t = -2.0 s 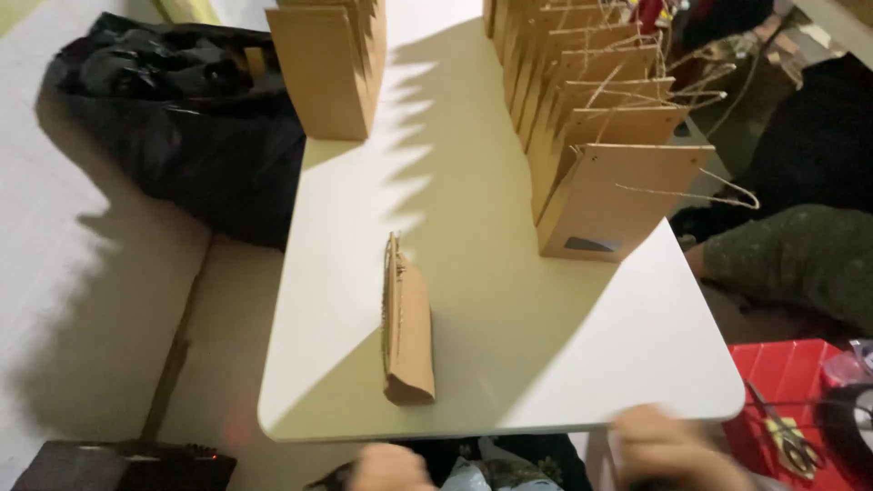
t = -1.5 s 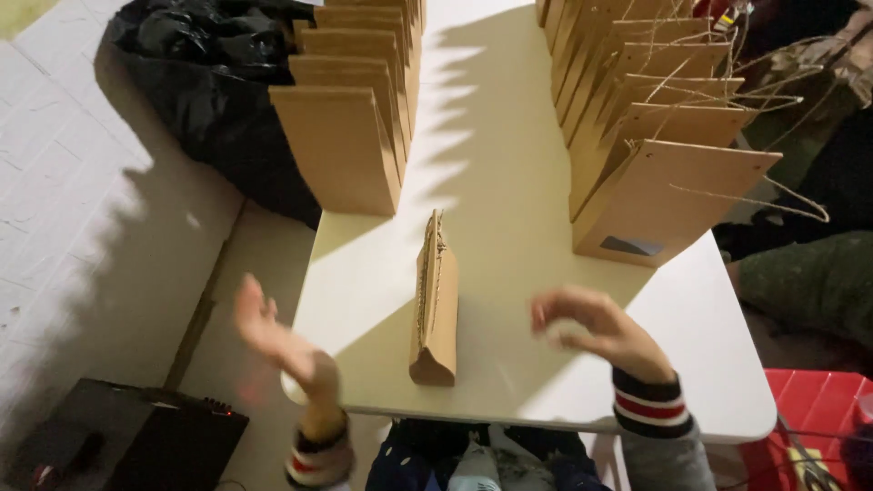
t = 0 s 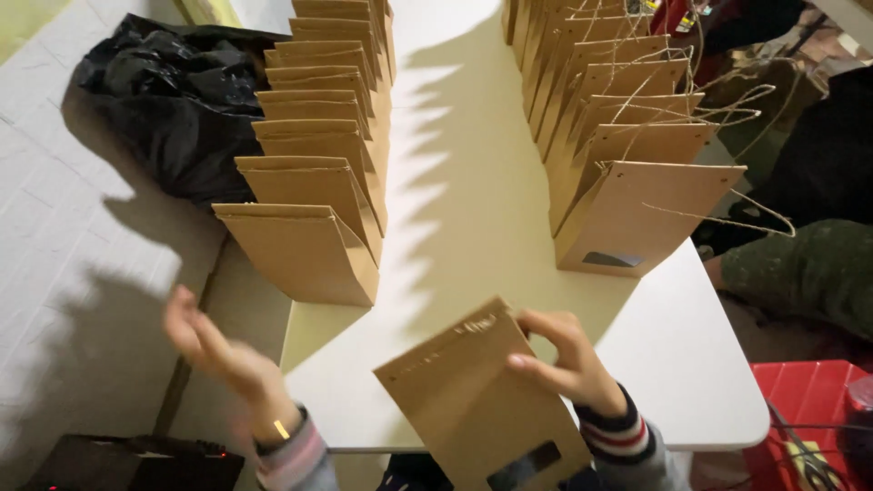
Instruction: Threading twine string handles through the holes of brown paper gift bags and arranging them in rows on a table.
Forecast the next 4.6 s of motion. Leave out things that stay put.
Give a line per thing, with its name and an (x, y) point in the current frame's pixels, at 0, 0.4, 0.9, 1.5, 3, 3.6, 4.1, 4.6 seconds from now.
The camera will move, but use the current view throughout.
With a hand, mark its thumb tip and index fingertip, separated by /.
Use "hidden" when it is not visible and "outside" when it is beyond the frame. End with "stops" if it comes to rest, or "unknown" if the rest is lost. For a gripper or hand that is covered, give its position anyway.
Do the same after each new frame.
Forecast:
brown paper gift bag with window: (480, 402) (505, 415) (525, 419) (522, 433) (525, 431) (514, 474) (536, 461) (520, 408)
left hand: (198, 317)/(201, 295) (427, 388)/(461, 355) (492, 393)/(480, 357) (502, 395)/(502, 366) (493, 378)/(490, 393) (451, 369)/(482, 381) (524, 444)/(490, 398) (456, 363)/(459, 368)
right hand: (505, 357)/(502, 339) (537, 372)/(550, 340) (564, 344)/(553, 337) (566, 376)/(560, 366) (572, 432)/(580, 378) outside (565, 395)/(559, 398) (528, 471)/(529, 460)

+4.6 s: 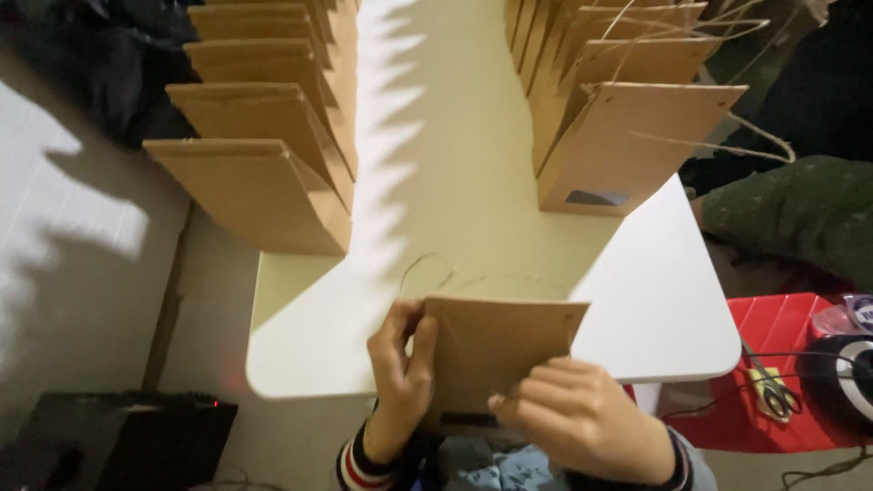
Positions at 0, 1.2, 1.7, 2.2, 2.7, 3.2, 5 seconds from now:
brown paper gift bag with window: (494, 361) (541, 397) (529, 395) (517, 392) (536, 396) (529, 398) (638, 202)
left hand: (428, 318)/(433, 323) (495, 358)/(492, 337) (485, 349)/(478, 345) (500, 343)/(501, 315) (517, 357)/(507, 338) (516, 351)/(504, 344) (417, 477)/outside
right hand: (500, 424)/(501, 413) (561, 289)/(595, 220) (562, 274)/(560, 278) (552, 330)/(550, 333) (583, 335)/(553, 269) (583, 330)/(557, 292) (679, 201)/(697, 173)

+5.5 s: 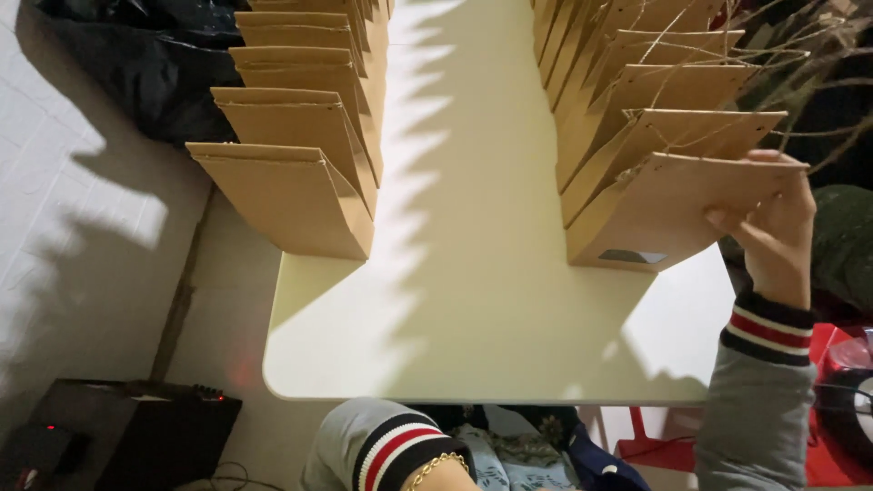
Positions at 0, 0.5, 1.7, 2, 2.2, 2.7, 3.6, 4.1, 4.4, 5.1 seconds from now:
brown paper gift bag with window: (671, 209) (698, 218) stops
brown paper gift bag with window: (284, 202) (284, 202) (570, 429) (544, 402) (538, 375) (534, 392) (533, 394) (523, 389) (533, 394) (559, 433)
right hand: (709, 210)/(750, 158) (785, 277)/(782, 282) (605, 354)/(621, 364) (669, 271)/(651, 264) (615, 314)/(633, 293) (605, 307)/(596, 323) (543, 331)/(549, 327) (672, 415)/(660, 411) (608, 435)/(598, 432) (572, 319)/(571, 325)

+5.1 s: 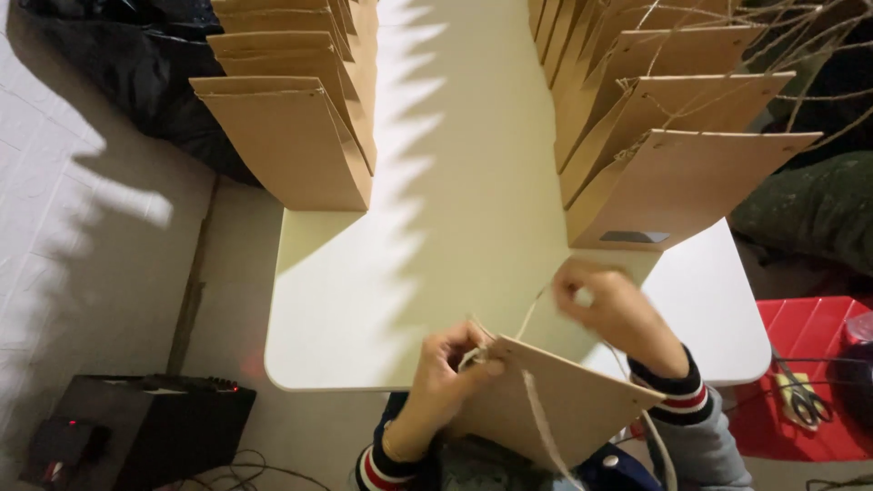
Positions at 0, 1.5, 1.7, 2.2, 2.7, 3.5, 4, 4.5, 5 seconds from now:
brown paper gift bag with window: (678, 188) (678, 188) (678, 188) (678, 188) (678, 188) (676, 131) (668, 110) (660, 92) (651, 67)
brown paper gift bag with window: (548, 409) (657, 347) (695, 258) (687, 253) (682, 244) (670, 219) (659, 200) (651, 184) (641, 159)
brown paper gift bag with twine handles: (668, 108) (668, 108) (668, 108) (668, 108) (668, 108) (665, 81) (658, 62) (652, 45) (645, 22)
brown paper gift bag with twine handles: (657, 55) (657, 55) (657, 55) (657, 55) (657, 55) (657, 31) (650, 15) (642, 1) outside
brown paper gift bag with twine handles: (645, 16) (645, 16) (645, 16) (645, 16) (645, 16) outside outside outside hidden
left hand: (504, 364)/(483, 364) (521, 401)/(543, 313) (525, 373)/(538, 316) (439, 291)/(427, 253) (363, 274)/(356, 251) stops
right hand: (561, 296)/(560, 302) (669, 369)/(703, 314) (708, 282)/(753, 228) (654, 328)/(657, 320) (597, 325)/(590, 292) (594, 314)/(582, 281) (586, 301)/(576, 264) (575, 286)/(567, 250) (569, 263)/(560, 230)

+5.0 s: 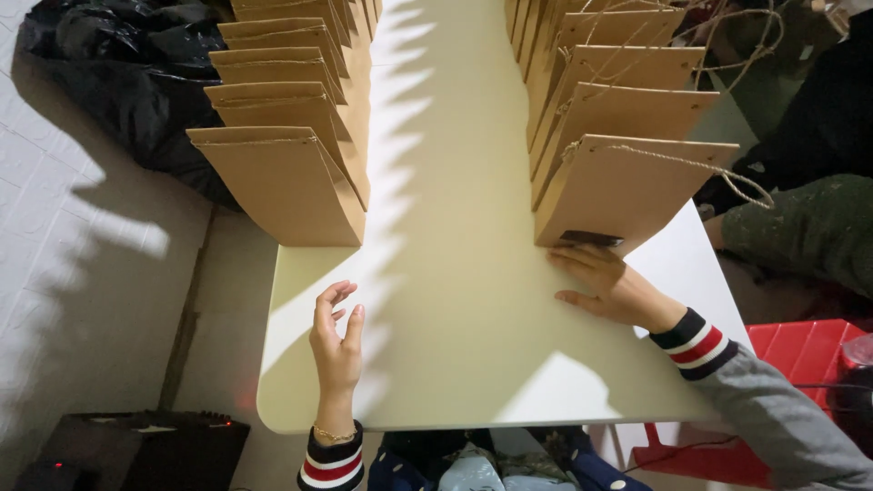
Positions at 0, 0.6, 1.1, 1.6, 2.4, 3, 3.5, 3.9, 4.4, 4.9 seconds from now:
brown paper gift bag with window: (625, 116) (620, 85) (621, 59) (616, 38) (628, 18) stops
brown paper gift bag with window: (625, 195) (624, 165) (627, 140) (630, 119) (636, 110) (644, 94) stops
brown paper gift bag with window: (280, 187) (280, 187) (280, 187) (280, 187) (280, 187) (279, 219) (301, 220) (416, 272) (571, 440) (564, 276)
brown paper gift bag with twine handles: (621, 68) (613, 42) (611, 19) (602, 6) outside stops
brown paper gift bag with twine handles: (610, 29) (602, 9) hidden hidden hidden hidden hidden hidden hidden hidden
left hand: (358, 307)/(347, 285) (358, 308)/(346, 286) (360, 308)/(348, 286) (361, 306)/(350, 284) (261, 292)/(194, 274) (284, 237)/(233, 223) (305, 250)/(279, 243) (405, 299)/(383, 285) (491, 431)/(551, 364) (519, 243)/(524, 218)
right hand: (560, 294)/(551, 261) (561, 262)/(552, 235) (569, 235)/(563, 215) (568, 212)/(566, 197) (574, 207)/(571, 185) (560, 266)/(557, 229) (456, 14)/outside outside (616, 348)/(585, 348) (702, 173)/(657, 120)

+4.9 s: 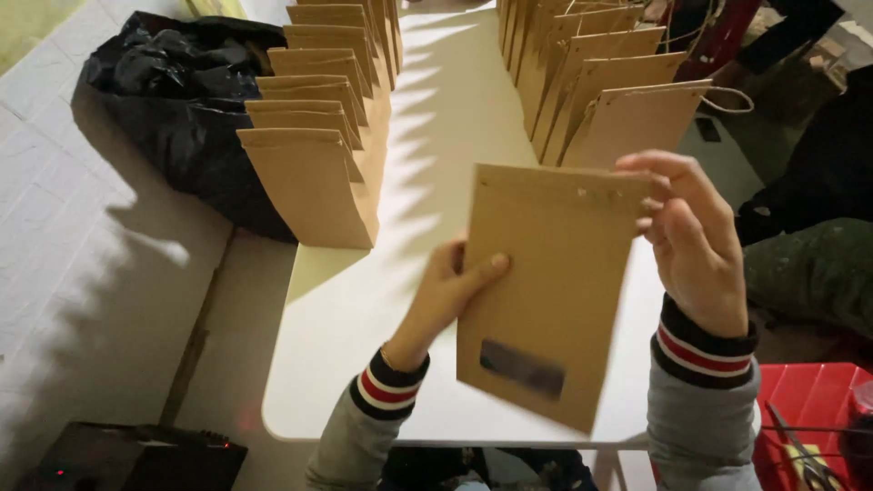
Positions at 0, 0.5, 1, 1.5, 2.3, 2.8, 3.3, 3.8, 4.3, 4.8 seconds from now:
brown paper gift bag with window: (546, 293) (530, 274) (511, 290) (526, 311) (515, 287) (532, 323) (504, 283) (509, 278) (521, 289) (529, 316)
left hand: (508, 263)/(515, 244) (514, 236)/(504, 223) (488, 224)/(486, 225) (510, 245)/(518, 248) (496, 223)/(477, 243) (536, 277)/(517, 271) (490, 251)/(471, 258) (497, 240)/(477, 245) (510, 243)/(501, 243) (526, 268)/(534, 250)
right hand: (658, 206)/(624, 163) (591, 179)/(595, 162) (578, 211)/(581, 202) (652, 181)/(647, 190) (670, 430)/(624, 414) (568, 269)/(564, 284) (728, 162)/(742, 148) (599, 261)/(613, 182) (671, 220)/(655, 206) (613, 238)/(613, 228)

